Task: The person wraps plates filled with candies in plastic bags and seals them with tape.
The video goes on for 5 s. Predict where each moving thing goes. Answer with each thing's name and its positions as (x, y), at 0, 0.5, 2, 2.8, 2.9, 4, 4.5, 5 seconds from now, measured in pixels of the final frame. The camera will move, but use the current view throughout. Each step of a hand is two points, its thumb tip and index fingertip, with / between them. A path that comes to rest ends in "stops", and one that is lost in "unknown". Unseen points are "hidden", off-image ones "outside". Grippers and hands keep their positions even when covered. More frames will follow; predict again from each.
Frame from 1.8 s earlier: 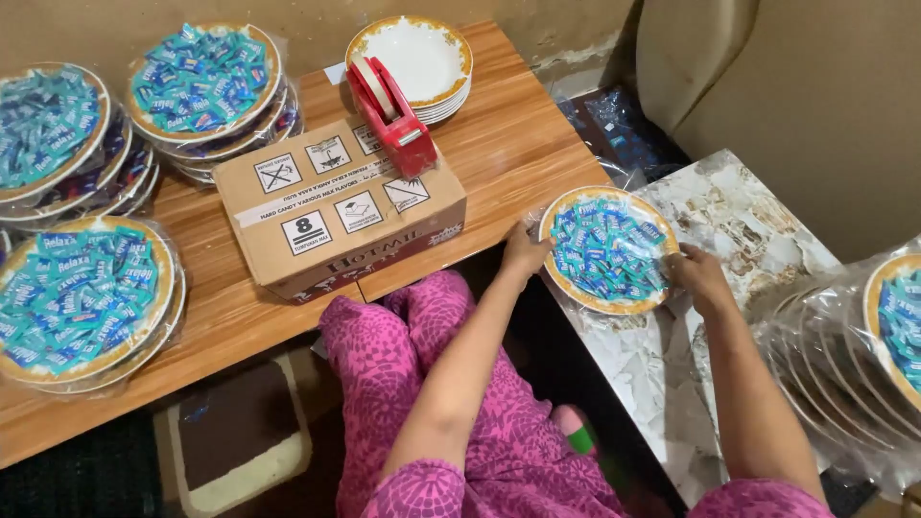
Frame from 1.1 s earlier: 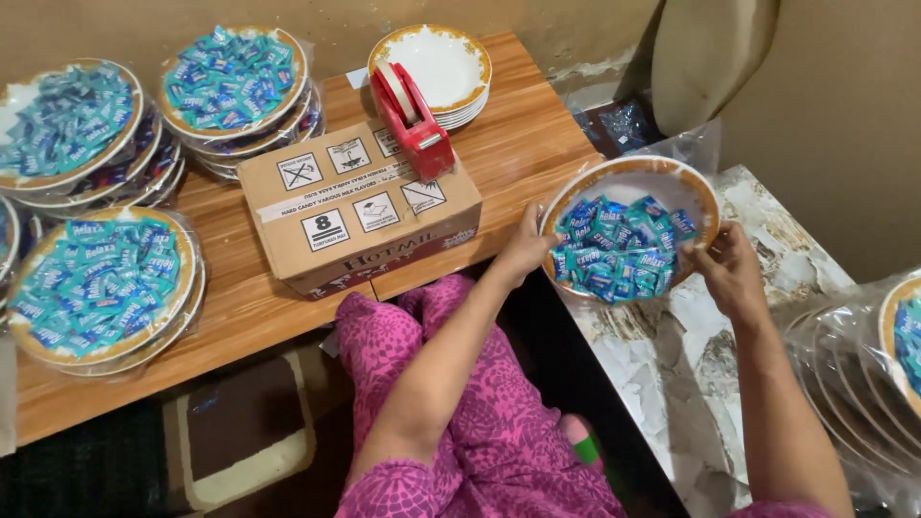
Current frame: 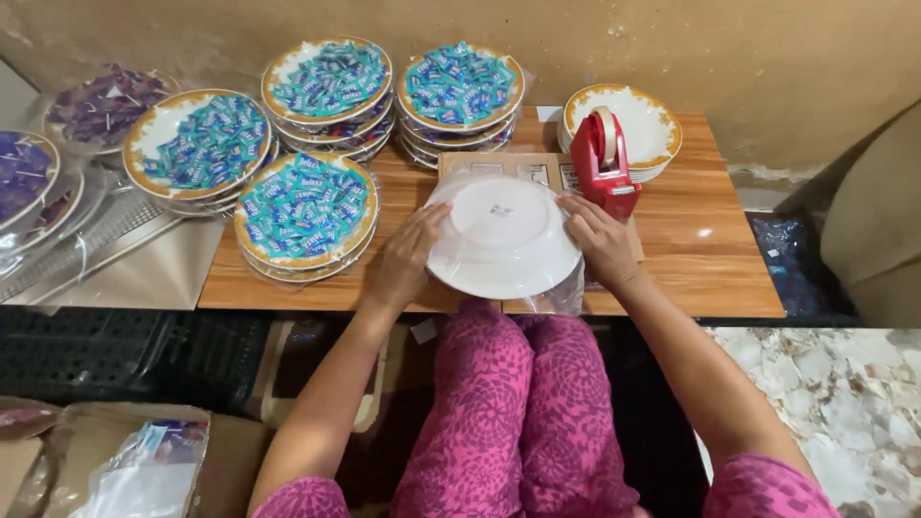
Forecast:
gold-rimmed candy plate in clear plastic bag: (502, 236) (494, 232) (493, 200) (494, 209) (493, 210) (500, 208) stops
left hand: (438, 234)/(448, 223) (441, 234)/(440, 238) (460, 228)/(444, 204) (432, 306)/(440, 292) (416, 301)/(440, 276) (440, 232)/(430, 210) (431, 227)/(429, 214) (440, 240)/(430, 215)
right hand: (564, 218)/(568, 228) (542, 247)/(544, 228) (529, 264)/(551, 204) (586, 300)/(566, 287) (592, 306)/(567, 281) (564, 245)/(584, 225) (581, 238)/(566, 243) (560, 257)/(565, 241)

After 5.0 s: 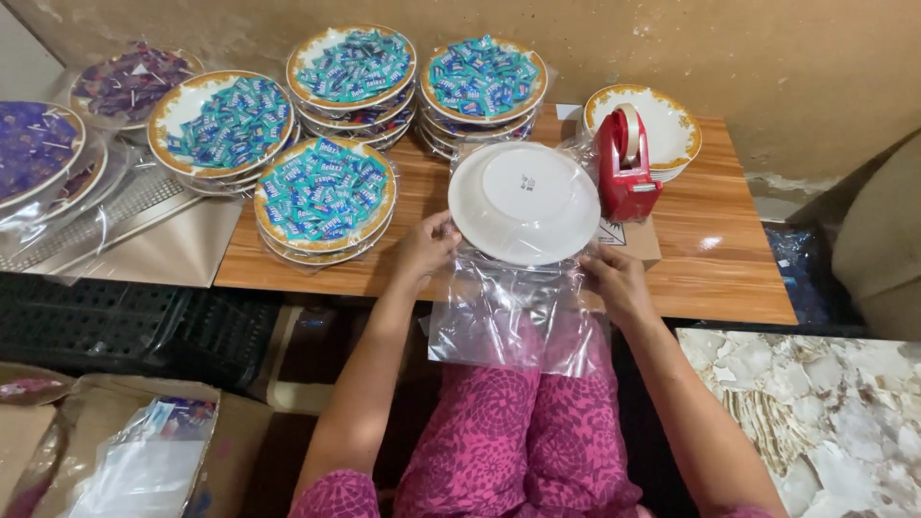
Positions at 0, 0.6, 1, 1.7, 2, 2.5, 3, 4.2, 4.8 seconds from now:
left hand: (460, 235)/(451, 210) (452, 225)/(444, 212) (455, 229)/(443, 212) (443, 134)/(449, 128) (439, 127)/(434, 117) (423, 235)/(433, 230) (451, 287)/(428, 250) (509, 255)/(519, 248) (459, 248)/(444, 207)
right hand: (579, 257)/(584, 242) (561, 195)/(567, 170) (520, 132)/(539, 145) (525, 127)/(536, 129) (527, 118)/(544, 117) (628, 256)/(616, 242) (622, 286)/(619, 265) (590, 308)/(578, 279) (573, 286)/(579, 248)

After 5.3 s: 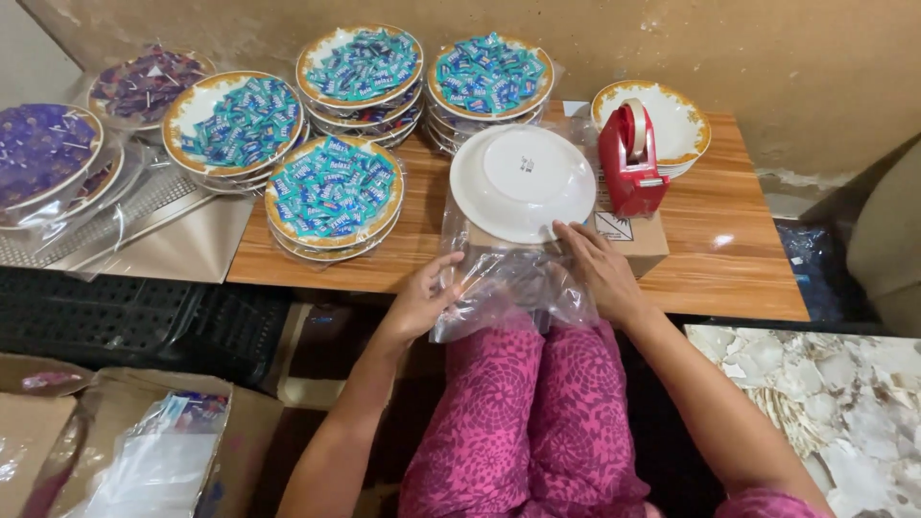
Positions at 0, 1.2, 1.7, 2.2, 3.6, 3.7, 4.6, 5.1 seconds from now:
left hand: (462, 287)/(461, 249) (504, 305)/(512, 293) (515, 314)/(521, 303) (515, 312)/(521, 307) (507, 266)/(516, 265) (509, 263)/(515, 263) (513, 254)/(526, 245) (504, 224)/(510, 227)
right hand: (551, 270)/(555, 224) (587, 248)/(574, 234) (551, 223)/(547, 216) (547, 235)/(539, 228) (547, 268)/(537, 240) (549, 270)/(539, 244) (545, 275)/(539, 253) (564, 260)/(545, 257)

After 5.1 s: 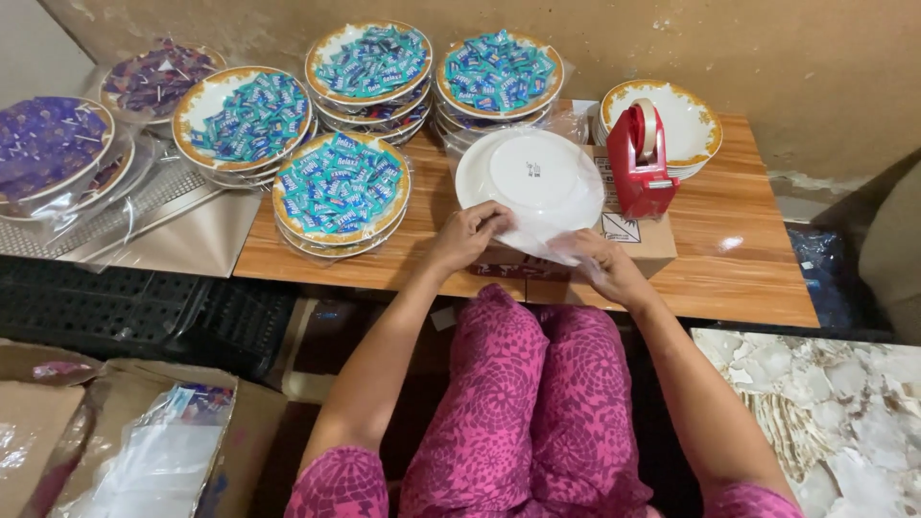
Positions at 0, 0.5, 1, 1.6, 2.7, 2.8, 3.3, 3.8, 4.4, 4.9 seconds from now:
left hand: (510, 219)/(516, 222) (528, 209)/(527, 223) (540, 223)/(546, 225) (553, 256)/(550, 229) (554, 238)/(544, 227) (562, 241)/(554, 227) (572, 221)/(558, 221) (572, 210)/(563, 211) (560, 229)/(559, 199) (560, 219)/(560, 220)
right hand: (569, 257)/(551, 252) (555, 256)/(542, 253) (548, 261)/(547, 269) (538, 267)/(529, 241) (577, 245)/(583, 230) (574, 238)/(572, 233) (586, 221)/(577, 211) (587, 211)/(585, 199) (576, 228)/(584, 205) (586, 227)/(589, 219)

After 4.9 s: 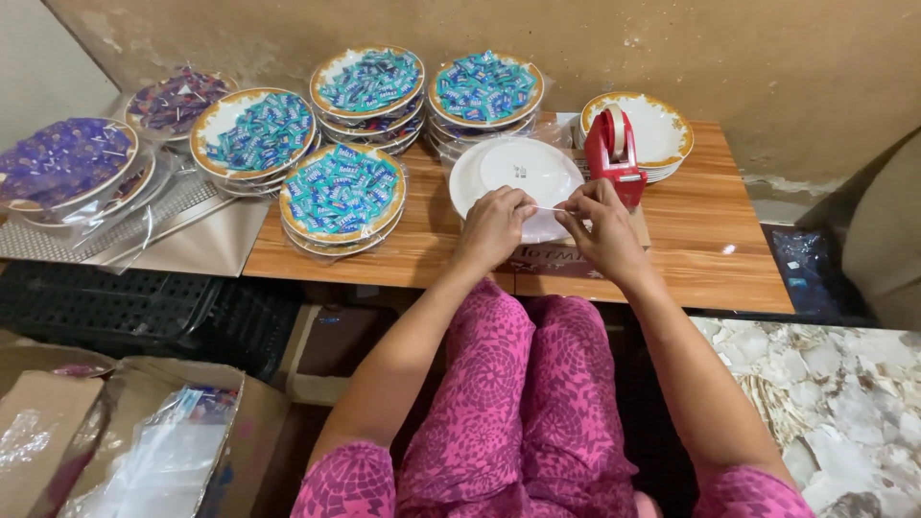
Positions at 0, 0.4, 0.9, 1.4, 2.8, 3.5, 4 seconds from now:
left hand: (536, 208)/(536, 211) (526, 208)/(529, 198) (526, 204)/(532, 202) (527, 216)/(528, 209) (519, 208)/(515, 210) (521, 203)/(515, 195) (522, 199)/(518, 196)
right hand: (559, 215)/(562, 208) (556, 210)/(558, 194) (551, 219)/(551, 213) (553, 213)/(554, 202) (542, 217)/(547, 215) (543, 201)/(553, 202) (543, 200)/(555, 200)

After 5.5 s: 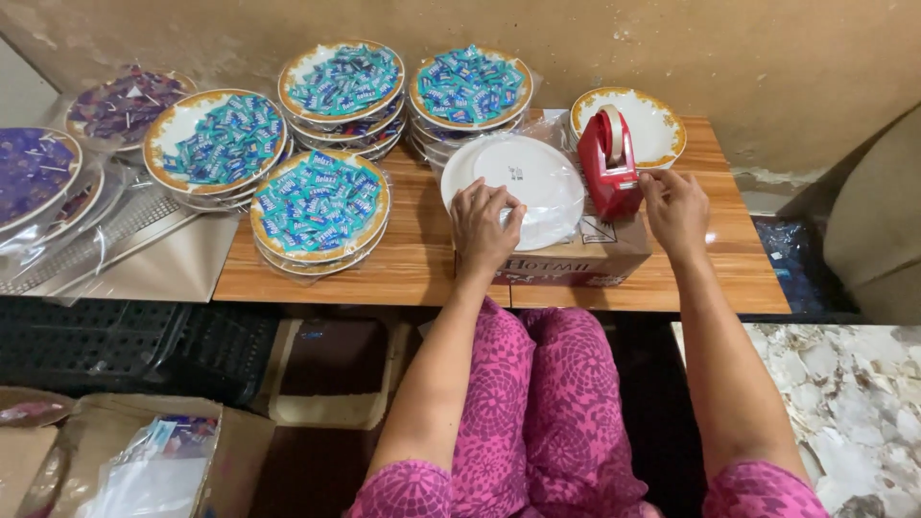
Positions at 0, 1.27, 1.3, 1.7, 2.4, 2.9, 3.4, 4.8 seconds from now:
piece of clear tape: hidden (636, 177) (636, 178) (637, 182) (636, 186) (604, 209) (534, 208) (536, 202)
right hand: (643, 176)/(647, 173) (644, 176)/(647, 184) (644, 177)/(648, 184) (640, 186)/(643, 189) (637, 188)/(636, 194) (606, 207)/(602, 209) (540, 197)/(534, 203) (531, 202)/(550, 186)

